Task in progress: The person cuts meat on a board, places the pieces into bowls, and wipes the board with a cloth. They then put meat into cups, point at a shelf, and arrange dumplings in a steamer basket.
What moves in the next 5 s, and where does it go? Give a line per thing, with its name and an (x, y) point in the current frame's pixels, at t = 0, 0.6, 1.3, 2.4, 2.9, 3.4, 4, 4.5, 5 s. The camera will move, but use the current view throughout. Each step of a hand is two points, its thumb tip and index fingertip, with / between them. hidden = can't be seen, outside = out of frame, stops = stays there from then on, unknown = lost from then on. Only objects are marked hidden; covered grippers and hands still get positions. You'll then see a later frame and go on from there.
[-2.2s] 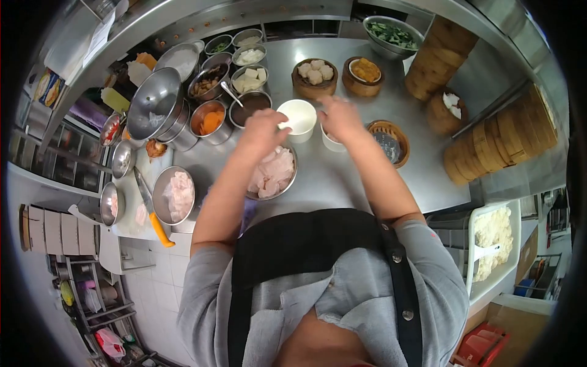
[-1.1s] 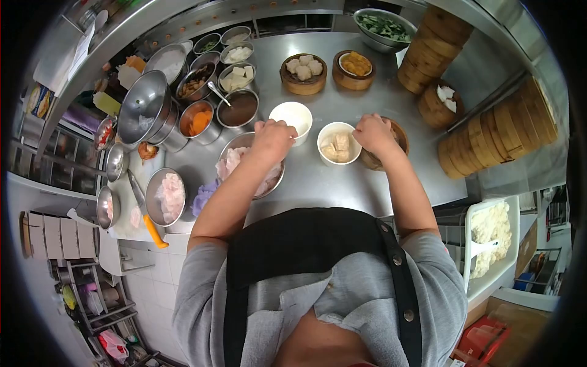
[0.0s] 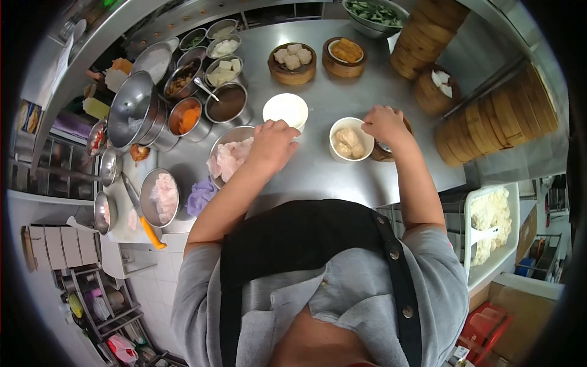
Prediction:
white paper cup with food: (351, 139) (358, 140) (358, 144) (341, 157) stops
purple cloth: (201, 196) (201, 196) (201, 196) (201, 196) (201, 196) (217, 200) (224, 198) stops
left hand: (294, 146)/(297, 136) (293, 148)/(296, 137) (292, 149)/(295, 138) (269, 178)/(245, 151) (241, 193)/(233, 175) (218, 209)/(210, 205) stops
right hand: (369, 127)/(367, 128) (375, 127)/(372, 128) (372, 128)/(370, 129) (313, 161)/(304, 143) (254, 188)/(239, 172) (221, 215)/(205, 206) (225, 205)/(217, 195) (223, 203)/(214, 194) (223, 203)/(213, 193)

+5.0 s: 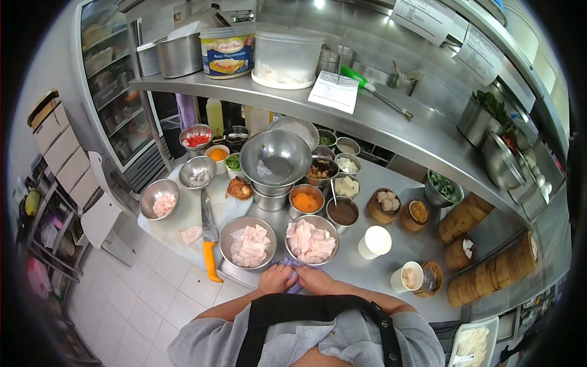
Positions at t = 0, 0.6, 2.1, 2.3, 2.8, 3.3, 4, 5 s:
left hand: (295, 279)/(288, 274) (296, 279)/(287, 274) (294, 278)/(288, 274) (295, 278)/(288, 273) (296, 275)/(287, 273) (296, 274)/(287, 267) (348, 279)/(349, 272) (332, 297)/(330, 297)
right hand: (300, 279)/(294, 267) (322, 229)/(316, 202) (402, 184)/(462, 123) (408, 188)/(466, 130) (430, 202)/(487, 150) (442, 224)/(490, 177) (447, 242)/(469, 208) (386, 225)/(391, 214)

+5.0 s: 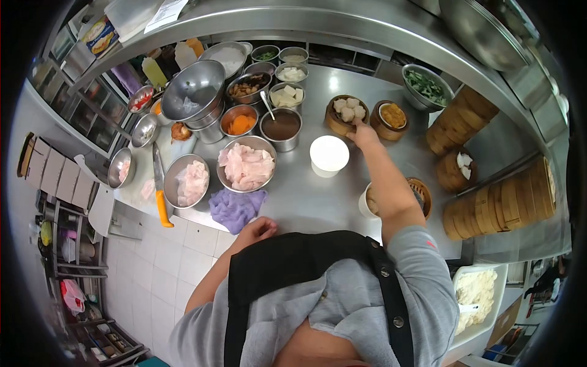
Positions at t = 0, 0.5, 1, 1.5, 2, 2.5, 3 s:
bamboo steamer with pale dumplings: (347, 115) (350, 110) (301, 204) (307, 210) (311, 209) (315, 217) (263, 286)
left hand: (275, 229)/(274, 229) (254, 255)/(251, 255) (268, 245)/(264, 244) (289, 208)/(288, 204) (291, 207)/(292, 203) (273, 227)/(270, 223) (242, 281)/(246, 275)
right hand: (349, 135)/(355, 122) (358, 136)/(367, 124) (320, 232)/(325, 219) (328, 235)/(335, 212) (328, 236)/(329, 219) (324, 242)/(332, 227) (291, 299)/(283, 289)

